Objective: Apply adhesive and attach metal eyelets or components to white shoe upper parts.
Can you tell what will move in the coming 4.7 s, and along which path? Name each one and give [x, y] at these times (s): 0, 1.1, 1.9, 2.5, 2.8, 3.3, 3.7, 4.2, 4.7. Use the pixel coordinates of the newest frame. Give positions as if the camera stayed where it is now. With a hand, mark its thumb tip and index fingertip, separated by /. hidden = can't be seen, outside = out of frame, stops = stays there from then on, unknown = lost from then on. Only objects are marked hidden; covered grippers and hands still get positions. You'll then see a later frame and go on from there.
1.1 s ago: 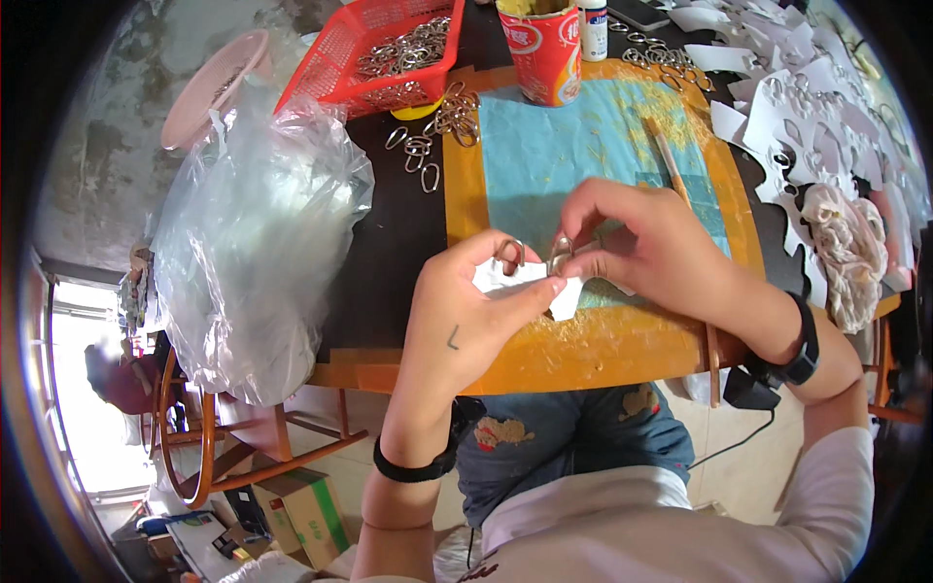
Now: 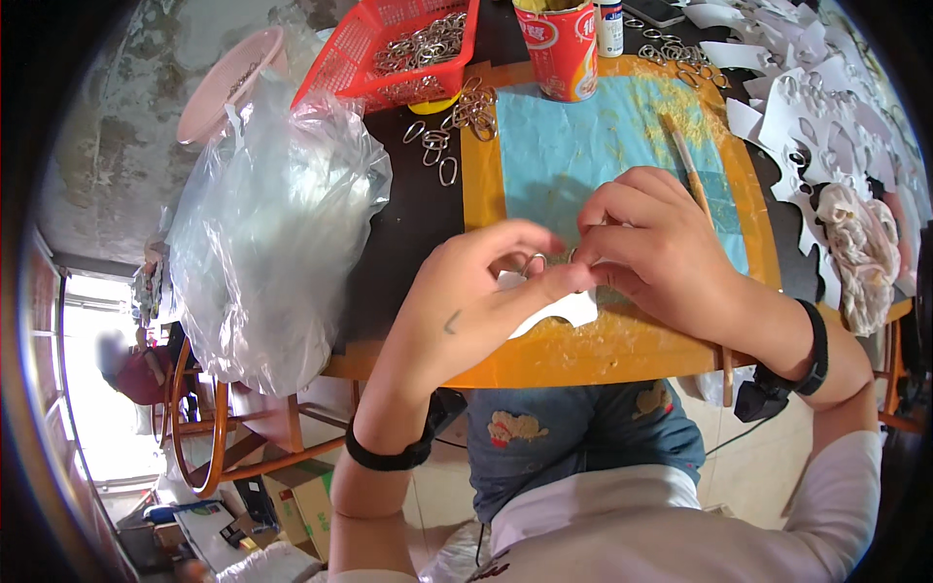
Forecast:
white shoe upper piece: [554, 306] [549, 293] [574, 292] [566, 295] [568, 270] [578, 233] [573, 241] [620, 269] [586, 210]
oval metal ring: [573, 257] [558, 275] [569, 281] [567, 271] [552, 256] [593, 269] [579, 255] [612, 302] [566, 282]
oval metal ring: [534, 265] hidden hidden hidden [507, 302] [523, 306] [535, 310] [594, 236] [576, 231]
left hand: [568, 261]/[558, 252] [545, 256]/[540, 260] [552, 268]/[536, 284] [552, 256]/[540, 278] [560, 284]/[523, 277] [585, 293]/[544, 247] [587, 281]/[538, 240] [611, 250]/[613, 239] [587, 249]/[583, 236]
right hand: [592, 277]/[596, 264] [591, 300]/[593, 291] [610, 316]/[624, 330] [622, 328]/[634, 324] [607, 308]/[617, 302] [597, 307]/[624, 252] [607, 269]/[616, 246] [631, 251]/[658, 237] [615, 235]/[609, 218]

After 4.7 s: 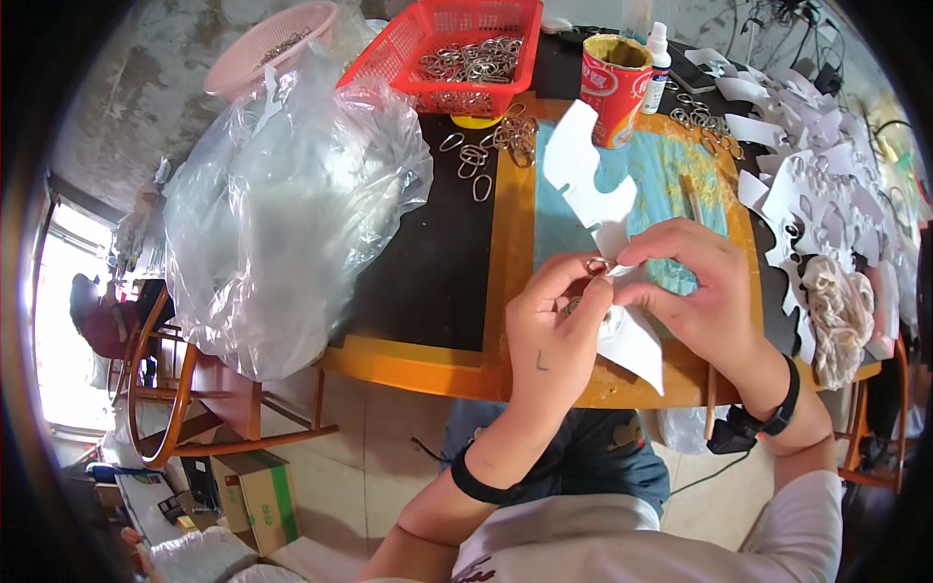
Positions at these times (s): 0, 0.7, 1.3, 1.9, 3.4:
white shoe upper piece: [612, 248] [659, 262] [658, 296] [640, 318] [602, 343]
oval metal ring: [583, 309] hidden hidden hidden [572, 383]
oval metal ring: [598, 265] [627, 272] [617, 266] [577, 288] [569, 321]
left hand: [605, 283]/[602, 271] [625, 285]/[628, 257] [620, 275]/[630, 252] [597, 293]/[597, 265] [607, 308]/[604, 279]
right hand: [635, 274]/[635, 258] [635, 271]/[644, 255] [631, 259]/[633, 271] [616, 296]/[624, 271] [627, 305]/[637, 288]

